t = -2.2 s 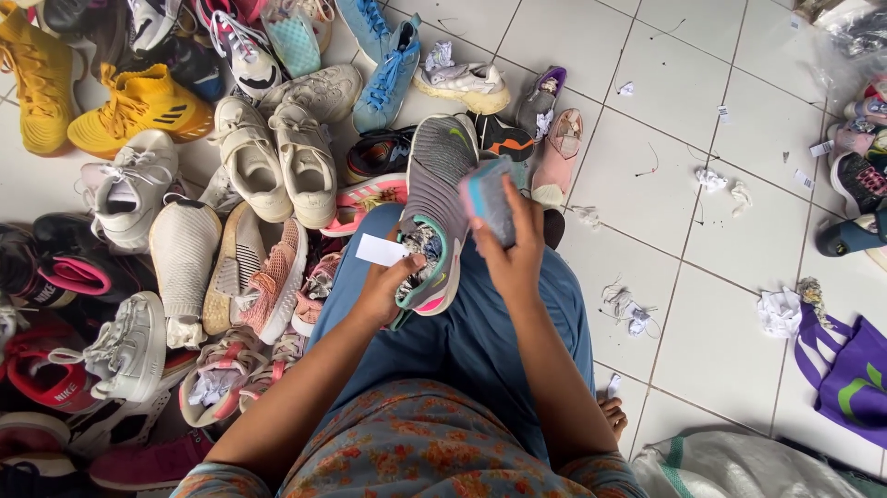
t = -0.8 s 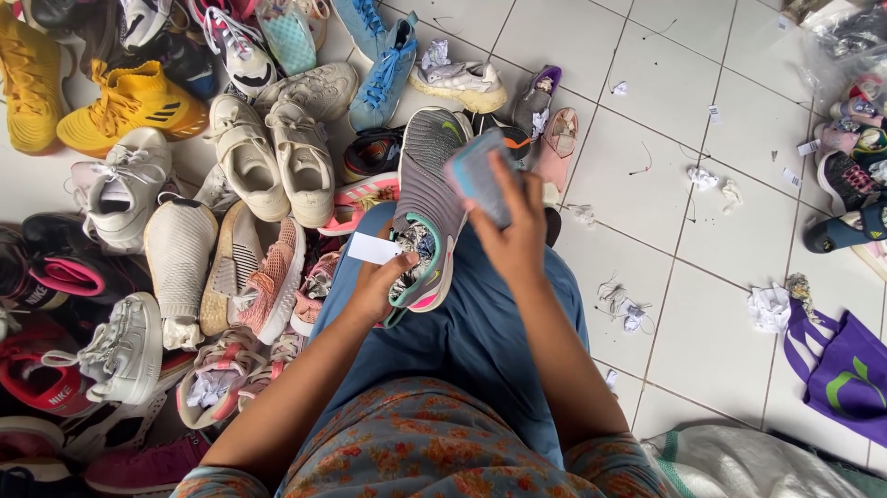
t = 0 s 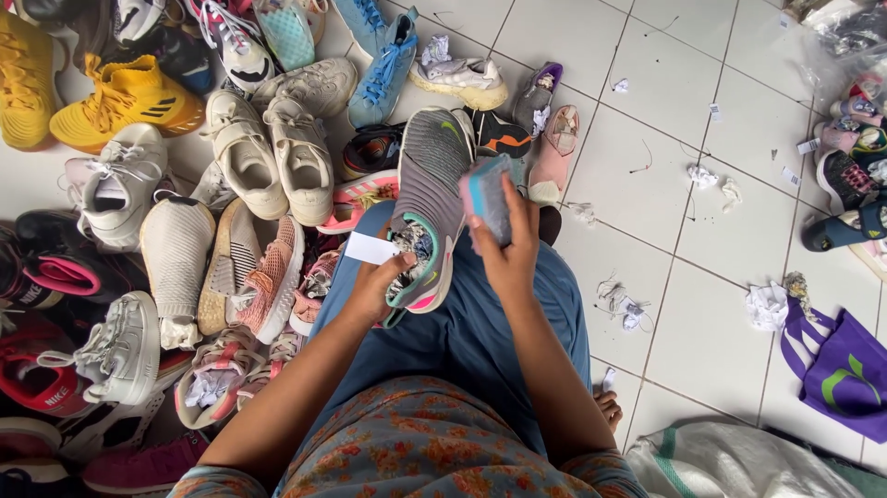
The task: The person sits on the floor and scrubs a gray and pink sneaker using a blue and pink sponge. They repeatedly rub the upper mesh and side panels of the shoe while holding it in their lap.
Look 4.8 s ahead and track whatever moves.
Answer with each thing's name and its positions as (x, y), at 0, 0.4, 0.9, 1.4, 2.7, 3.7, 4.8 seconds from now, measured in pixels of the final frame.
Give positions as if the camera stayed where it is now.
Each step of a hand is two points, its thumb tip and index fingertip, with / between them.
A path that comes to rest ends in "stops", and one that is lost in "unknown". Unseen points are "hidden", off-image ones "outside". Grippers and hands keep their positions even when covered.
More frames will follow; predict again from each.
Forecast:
blue and pink sponge: (489, 201) (480, 218) (463, 242) (467, 239) (497, 187) (475, 222) (514, 178)
left hand: (411, 252)/(397, 220) (397, 250)/(391, 230) (400, 249)/(396, 227) (404, 248)/(403, 226) (394, 252)/(396, 235) (395, 247)/(404, 241) (404, 261)/(388, 199)
right hand: (474, 220)/(502, 179) (471, 240)/(500, 198) (453, 271)/(481, 227) (457, 263)/(485, 221) (487, 207)/(516, 166) (465, 242)/(494, 203) (499, 201)/(531, 155)

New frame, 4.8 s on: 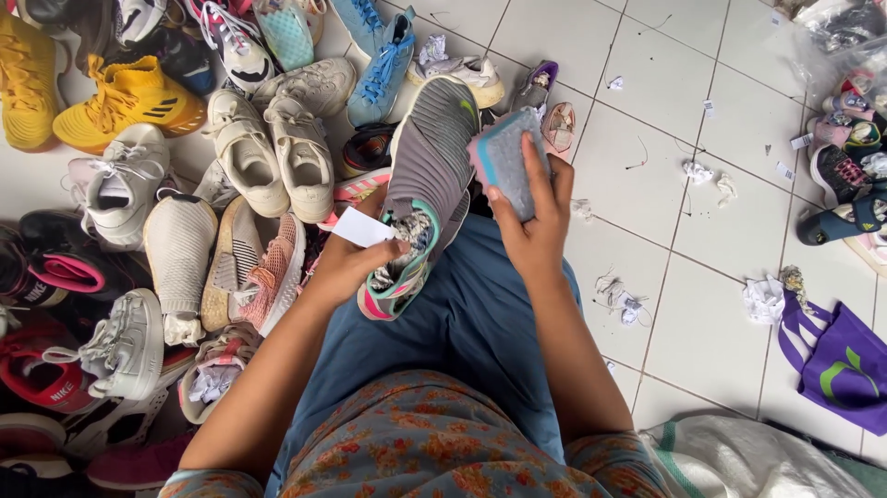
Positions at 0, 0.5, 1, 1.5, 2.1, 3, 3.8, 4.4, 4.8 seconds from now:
gray and pink sneaker with teal collar: (423, 183) (393, 203) (400, 204) (407, 211) (451, 232) (451, 217) (425, 227) (424, 231) (421, 234)
blue and pink sponge: (510, 165) (450, 179) (459, 168) (493, 184) (528, 237) (522, 228) (479, 220) (452, 189) (444, 192)
left hand: (404, 248)/(387, 189) (379, 257)/(377, 175) (371, 256)/(378, 181) (372, 265)/(387, 194) (409, 253)/(437, 207) (418, 234)/(408, 225) (392, 228)/(371, 167) (387, 214)/(368, 172) (381, 226)/(359, 175)
right hand: (496, 188)/(527, 141) (444, 226)/(449, 166) (455, 205)/(454, 149) (492, 202)/(507, 153) (535, 257)/(534, 212) (530, 235)/(525, 209) (477, 254)/(494, 190) (449, 221)/(462, 167) (444, 227)/(453, 171)

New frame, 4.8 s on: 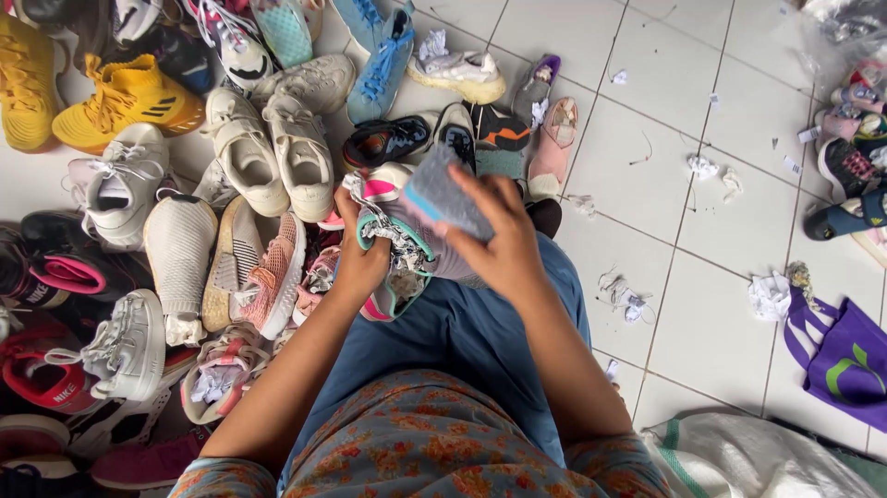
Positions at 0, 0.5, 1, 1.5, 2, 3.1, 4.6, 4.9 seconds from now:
gray and pink sneaker with teal collar: (423, 235) (416, 226) (433, 234) (417, 233) (402, 220) (402, 184) (393, 212) (390, 205)
blue and pink sponge: (446, 194) (463, 229) (506, 224) (440, 225) (443, 211) (484, 203) (434, 179) (439, 201)
left hand: (382, 227)/(360, 176) (378, 227)/(357, 172) (377, 222)/(363, 170) (392, 234)/(382, 168) (380, 219)/(361, 161) (334, 209)/(282, 174) (369, 212)/(343, 153) (365, 199)/(332, 152)
right hand: (446, 229)/(455, 173) (460, 262)/(470, 209) (500, 251)/(520, 199) (441, 268)/(450, 206) (441, 249)/(453, 190) (471, 232)/(502, 188) (437, 216)/(444, 153) (438, 238)/(451, 178)

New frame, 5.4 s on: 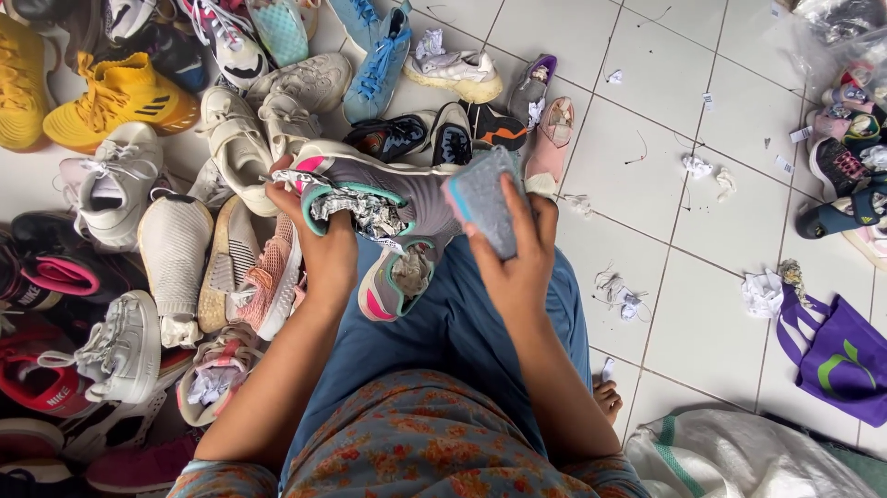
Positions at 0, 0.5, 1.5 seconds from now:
gray and pink sneaker with teal collar: (398, 192) (401, 179) (457, 199)
blue and pink sponge: (486, 201) (477, 208) (535, 230)
left hand: (333, 209)/(281, 164) (351, 202)/(288, 183) (422, 228)/(353, 208)
right hand: (473, 228)/(505, 183) (459, 230)/(496, 192) (543, 253)/(538, 201)

